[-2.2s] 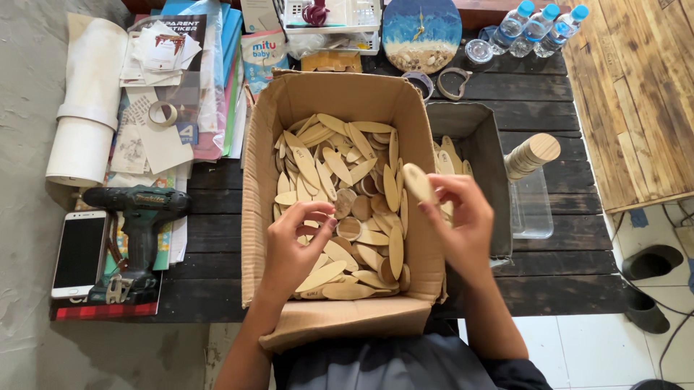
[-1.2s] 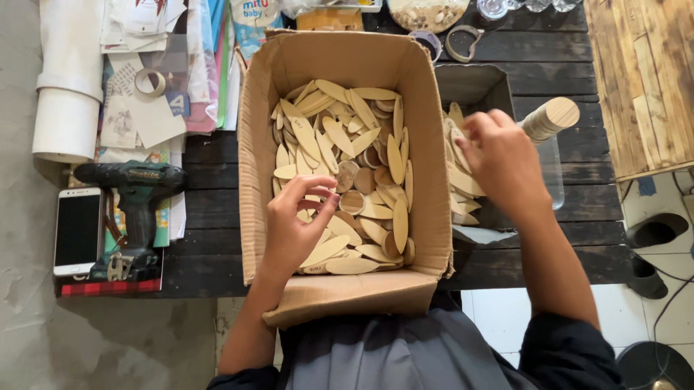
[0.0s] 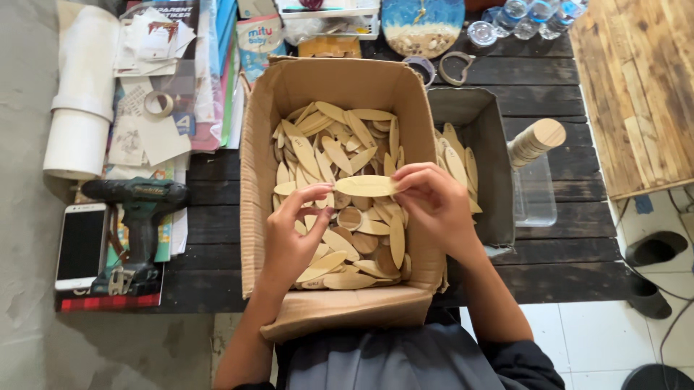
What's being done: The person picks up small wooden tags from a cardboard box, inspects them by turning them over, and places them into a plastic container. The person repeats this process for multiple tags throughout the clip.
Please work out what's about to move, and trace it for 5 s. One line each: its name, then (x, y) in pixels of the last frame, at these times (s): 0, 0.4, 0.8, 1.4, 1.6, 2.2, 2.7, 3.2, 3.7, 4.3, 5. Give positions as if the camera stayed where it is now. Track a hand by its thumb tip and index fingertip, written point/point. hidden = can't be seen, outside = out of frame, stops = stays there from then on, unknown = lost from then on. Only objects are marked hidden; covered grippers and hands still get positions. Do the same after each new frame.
surfboard-shaped wooden tag: (365, 186) (364, 200) (366, 199) (361, 201) (361, 199) (365, 195) (364, 194) (364, 194) (361, 199) stops
left hand: (331, 206)/(329, 188) (333, 211)/(333, 196) (334, 211)/(334, 198) (332, 211)/(329, 198) (330, 209)/(327, 197) (330, 210)/(329, 196) (331, 211)/(330, 199) stops
right hand: (395, 195)/(397, 188) (393, 195)/(392, 180) (386, 202)/(387, 184) (382, 206)/(383, 186) (383, 204)/(386, 191) (387, 200)/(389, 187) (394, 197)/(391, 189) (392, 195)/(391, 190) (392, 195)/(389, 195) (390, 202)/(387, 200) (384, 206)/(386, 199)

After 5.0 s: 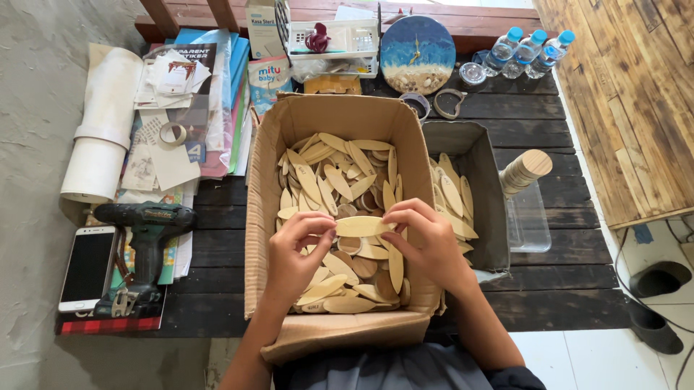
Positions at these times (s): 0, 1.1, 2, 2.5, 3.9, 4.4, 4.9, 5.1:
surfboard-shaped wooden tag: hidden hidden hidden hidden (363, 200) (356, 210) (354, 218) (358, 216)
left hand: (333, 232)/(334, 225) (337, 228)/(339, 219) (329, 232)/(334, 219) (323, 224)/(321, 211) (324, 224)/(320, 202) (328, 227)/(327, 210) (332, 231)/(325, 210) (338, 232)/(335, 213)
right hand: (382, 230)/(384, 223) (377, 229)/(379, 210) (377, 214)/(374, 207) (330, 264)/(302, 251) (385, 210)/(388, 194) (380, 215)/(383, 205) (376, 221)/(382, 212) (379, 217)/(385, 211)

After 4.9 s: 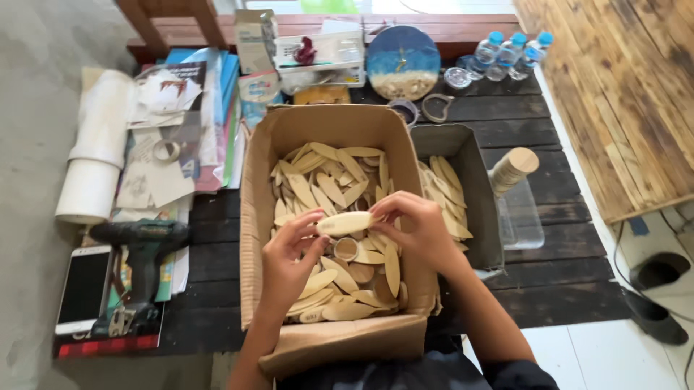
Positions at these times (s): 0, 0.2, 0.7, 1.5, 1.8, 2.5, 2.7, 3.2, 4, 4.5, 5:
surfboard-shaped wooden tag: (347, 223) (351, 221) (353, 210) (349, 211) (353, 212) (357, 211) (356, 212) (355, 211) (353, 214) (350, 228) (421, 176)
right hand: (369, 225)/(374, 216) (371, 221)/(376, 214) (377, 214)/(380, 208) (379, 210)/(381, 211) (381, 207)/(381, 207) (380, 211)/(384, 203) (380, 216)/(384, 205) (380, 215)/(384, 204) (380, 210)/(380, 210) (373, 222)/(369, 218) (420, 195)/(432, 179)

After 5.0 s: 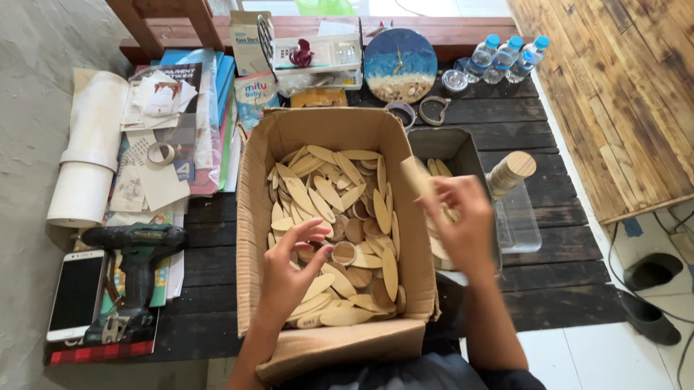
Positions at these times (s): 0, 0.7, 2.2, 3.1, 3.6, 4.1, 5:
surfboard-shaped wooden tag: (420, 181) (436, 215) hidden hidden hidden hidden hidden
surfboard-shaped wooden tag: (321, 205) (321, 205) (333, 202) (349, 239) (348, 226) (349, 223) (350, 219)
left hand: (332, 248)/(322, 220) (327, 242)/(324, 222) (309, 234)/(315, 228) (321, 238)/(323, 232) stops
right hand: (418, 200)/(430, 184) (415, 214)/(415, 201) (346, 239)/(333, 183) (368, 243)/(365, 226) (372, 226)/(373, 218) (377, 223)/(378, 219) (379, 220)/(378, 217)

